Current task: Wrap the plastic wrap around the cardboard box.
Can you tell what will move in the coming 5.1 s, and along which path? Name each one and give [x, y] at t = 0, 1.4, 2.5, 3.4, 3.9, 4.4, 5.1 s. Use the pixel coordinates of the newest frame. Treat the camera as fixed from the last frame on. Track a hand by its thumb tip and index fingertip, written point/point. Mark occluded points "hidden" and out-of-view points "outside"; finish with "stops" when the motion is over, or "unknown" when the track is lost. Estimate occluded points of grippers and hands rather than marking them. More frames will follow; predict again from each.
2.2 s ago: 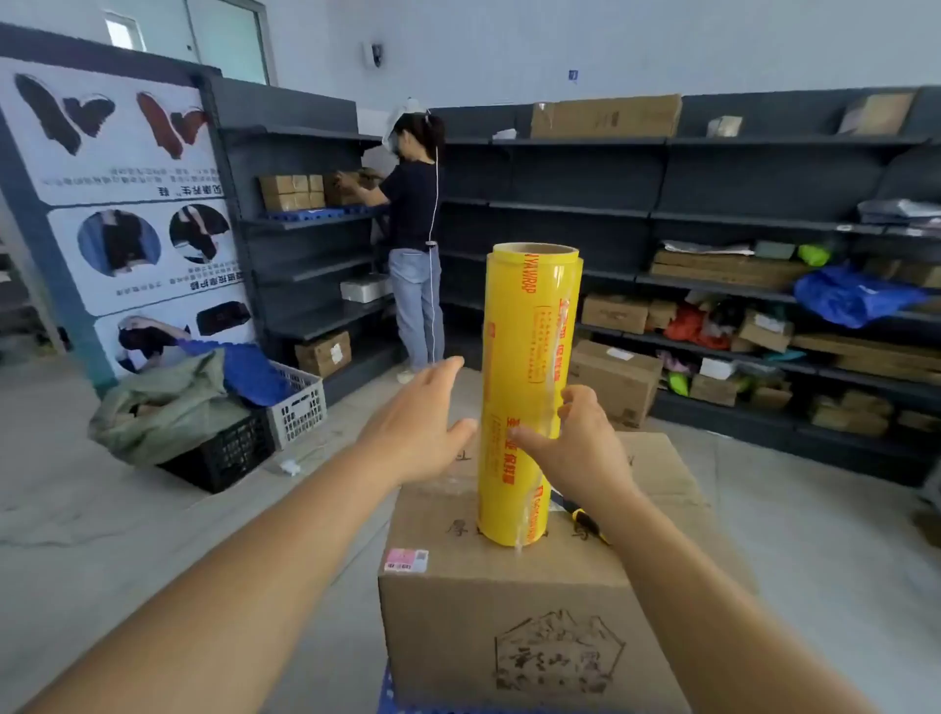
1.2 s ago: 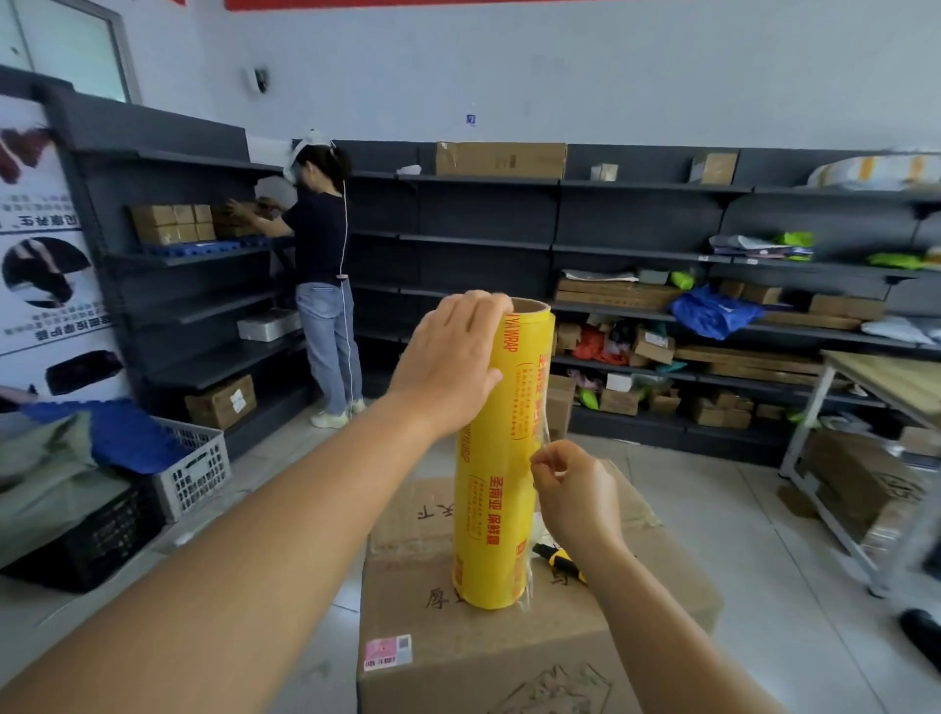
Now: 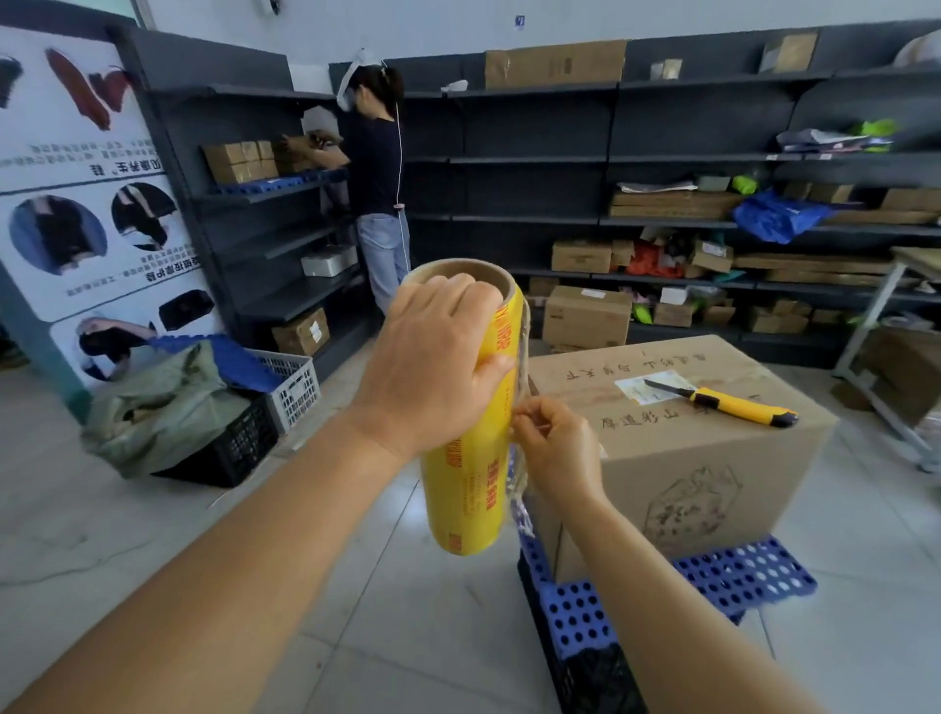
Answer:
yellow plastic wrap roll: [468, 412] [532, 493] [533, 493] [535, 502] [534, 504] [522, 486] [502, 470]
left hand: [504, 353]/[490, 316] [545, 479]/[538, 455] [550, 477]/[540, 456] [538, 493]/[554, 458] [516, 499]/[552, 456] [527, 474]/[543, 449] [505, 475]/[516, 449]
right hand: [519, 418]/[510, 421] [588, 522]/[584, 524] [577, 515]/[611, 530] [590, 539]/[599, 522] [562, 563]/[559, 544] [575, 518]/[556, 511] [569, 472]/[594, 507]

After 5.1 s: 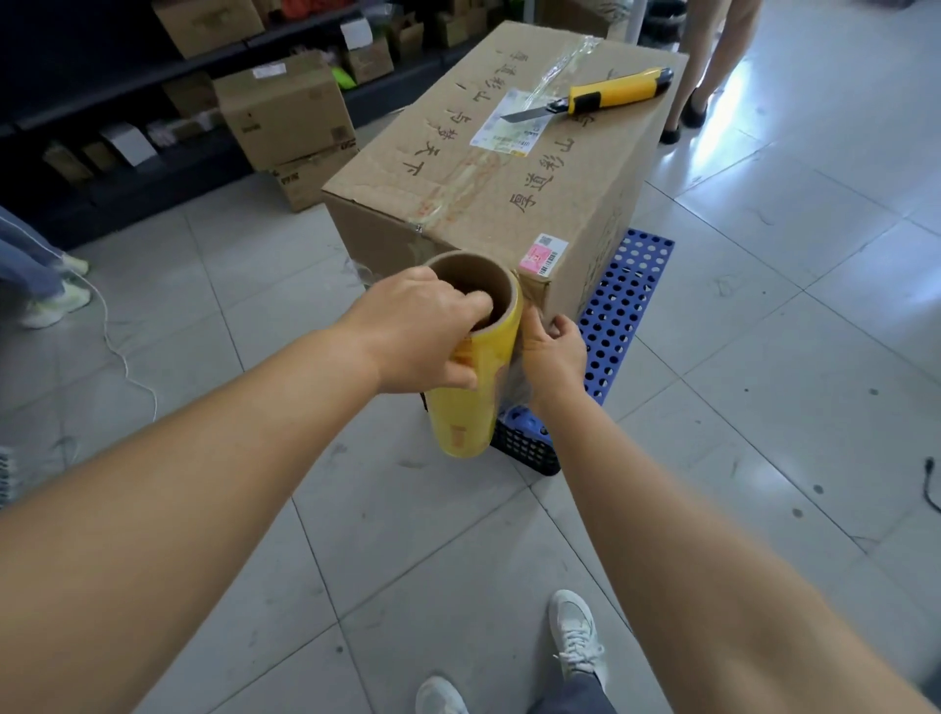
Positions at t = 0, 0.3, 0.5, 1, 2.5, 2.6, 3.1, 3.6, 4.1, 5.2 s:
yellow plastic wrap roll: [470, 361] [441, 367] [408, 347] [398, 339] [421, 349] [423, 352] [428, 359] [365, 364] [313, 332] [326, 240]
left hand: [490, 365]/[473, 319] [454, 356]/[423, 326] [439, 344]/[412, 314] [437, 322]/[417, 290] [418, 331]/[393, 298] [418, 333]/[375, 300] [386, 299]/[405, 282] [355, 314]/[367, 272] [273, 266]/[293, 233] [268, 169]/[280, 142]
right hand: [523, 296]/[551, 312] [517, 290]/[529, 317] [519, 292]/[530, 321] [526, 304]/[564, 324] [440, 432]/[442, 436] [442, 440]/[444, 451] [427, 466]/[429, 454] [382, 462]/[377, 459] [332, 436]/[325, 428] [335, 339]/[346, 342]

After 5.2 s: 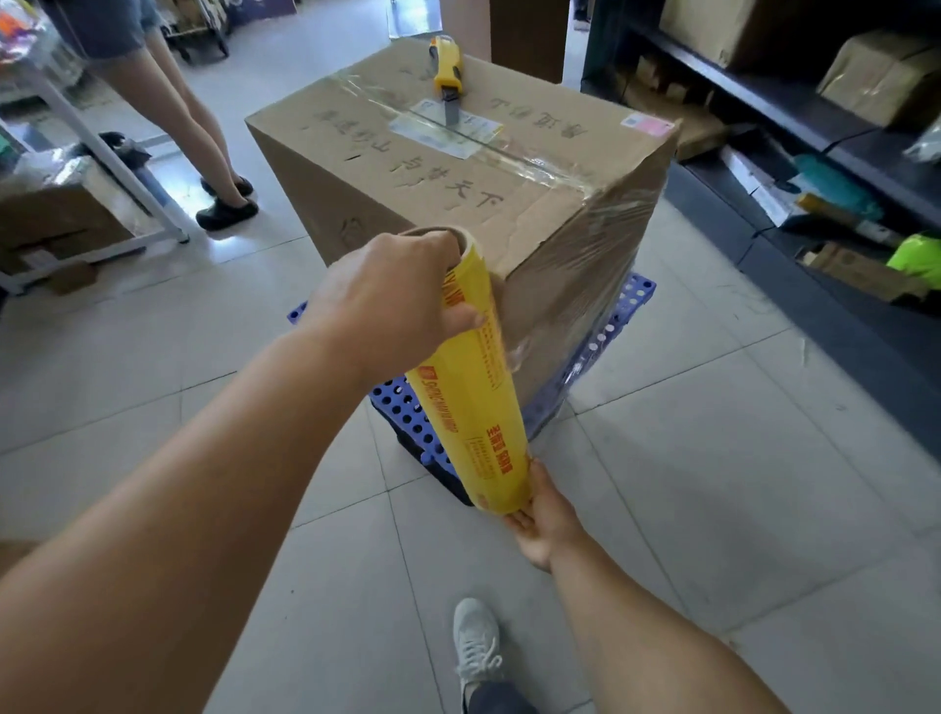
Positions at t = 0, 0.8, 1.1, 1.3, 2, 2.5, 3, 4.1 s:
yellow plastic wrap roll: [465, 380] [449, 359] [409, 363] [402, 348] [361, 340] [332, 322] [319, 306] [261, 264]
left hand: [485, 305]/[444, 281] [425, 306]/[425, 277] [414, 310]/[375, 280] [378, 291]/[364, 260] [300, 253]/[326, 223] [254, 216]/[296, 190] [245, 206]/[285, 165] [200, 159]/[226, 140]
right hand: [531, 457]/[512, 467] [490, 457]/[480, 462] [467, 453]/[448, 456] [444, 450]/[433, 448] [404, 456]/[390, 453] [359, 437]/[364, 439] [337, 422]/[343, 421] [255, 375]/[270, 380]

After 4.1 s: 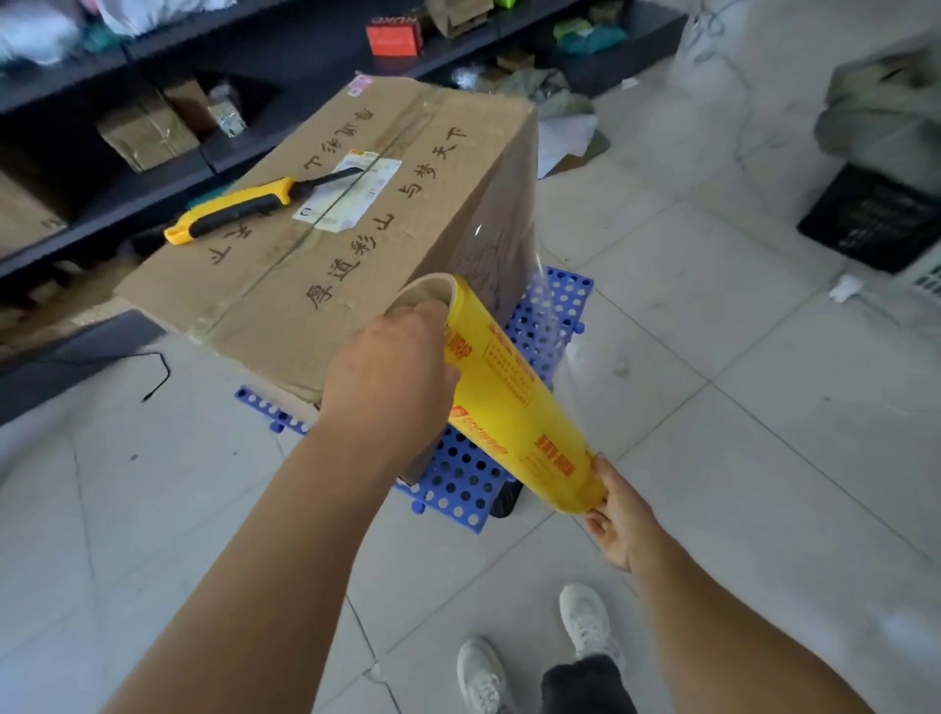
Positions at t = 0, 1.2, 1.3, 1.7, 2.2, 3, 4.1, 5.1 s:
yellow plastic wrap roll: [500, 400] [375, 529] [351, 529] [282, 522] [260, 481] [249, 465] [118, 460] [141, 316]
left hand: [456, 347]/[446, 284] [280, 510]/[272, 422] [246, 516]/[242, 430] [157, 524]/[161, 478] [106, 478]/[124, 436] [80, 431]/[114, 403] outside [25, 234]/[53, 213]
right hand: [591, 457]/[578, 468] [485, 568]/[485, 582] [461, 572]/[460, 587] [393, 563]/[382, 577] [364, 558]/[365, 562] [330, 569]/[338, 572] [177, 578]/[206, 587] [171, 415]/[191, 422]

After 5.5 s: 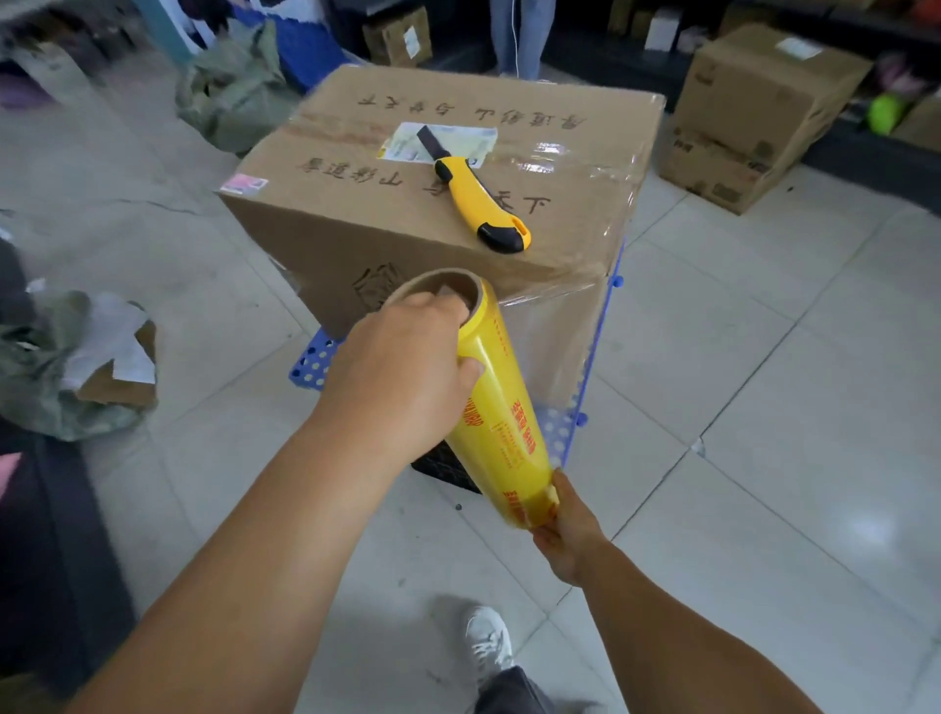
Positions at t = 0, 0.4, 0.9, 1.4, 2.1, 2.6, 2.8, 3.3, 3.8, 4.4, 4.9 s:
yellow plastic wrap roll: [490, 402] [471, 388] [434, 392] [410, 382] [322, 353] [262, 343] [245, 334] [220, 290] [216, 252] [254, 213] [290, 199]
left hand: [484, 342]/[466, 312] [448, 321]/[435, 302] [369, 325]/[382, 288] [318, 301]/[343, 274] [215, 260]/[230, 247] [148, 246]/[182, 217] [132, 238]/[159, 216] [105, 189]/[133, 174] [110, 152]/[134, 140] [168, 121]/[191, 114] [211, 99]/[229, 97]
right hand: [553, 469]/[540, 488] [533, 457]/[520, 480] [498, 491]/[480, 495] [461, 494]/[457, 508] [359, 487]/[356, 483] [301, 468]/[307, 475] [283, 456]/[295, 470] [251, 406]/[268, 422] [242, 358]/[258, 379] [268, 308]/[282, 319] [287, 288]/[302, 303]

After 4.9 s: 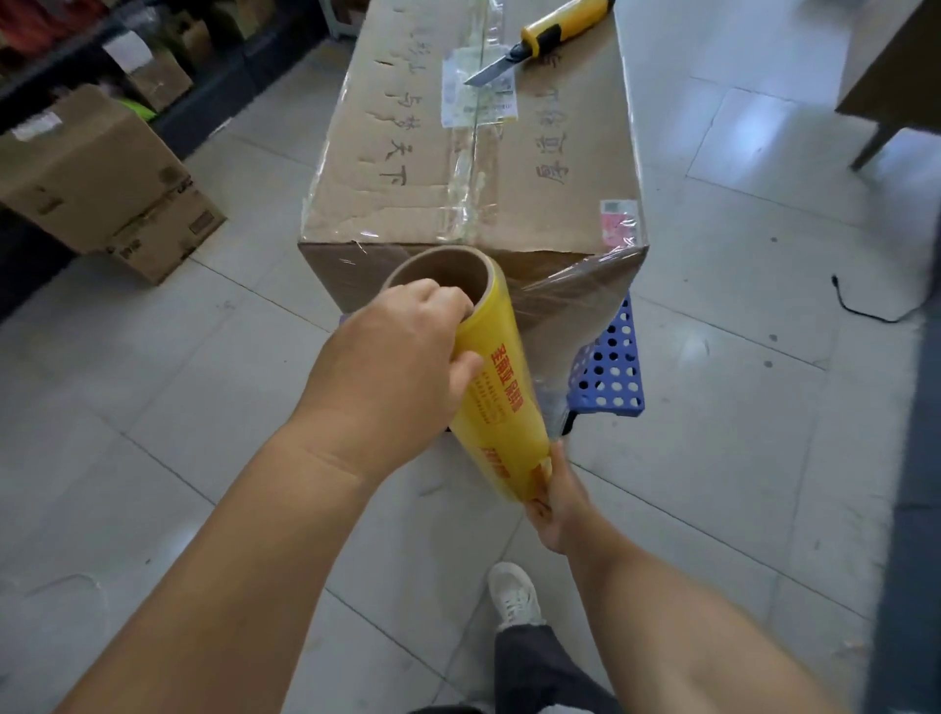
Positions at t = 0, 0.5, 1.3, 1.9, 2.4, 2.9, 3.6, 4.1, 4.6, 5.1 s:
yellow plastic wrap roll: [485, 375] [470, 397] [418, 404] [339, 406] [285, 380] [245, 319] [288, 240] [304, 230] [293, 222] [288, 205]
left hand: [482, 334]/[472, 301] [426, 357]/[435, 316] [348, 345]/[364, 305] [234, 342]/[267, 286] [166, 302]/[190, 268] [126, 219]/[144, 196] [203, 143]/[217, 134] [193, 125]/[221, 118] [207, 103]/[238, 102] [201, 80]/[238, 82]
right hand: [553, 439]/[539, 457] [540, 486]/[520, 490] [476, 520]/[464, 526] [400, 527]/[404, 533] [338, 503]/[345, 507] [287, 434]/[301, 444] [304, 356]/[318, 370] [311, 342]/[320, 354] [284, 339]/[288, 332] [270, 310]/[288, 313]

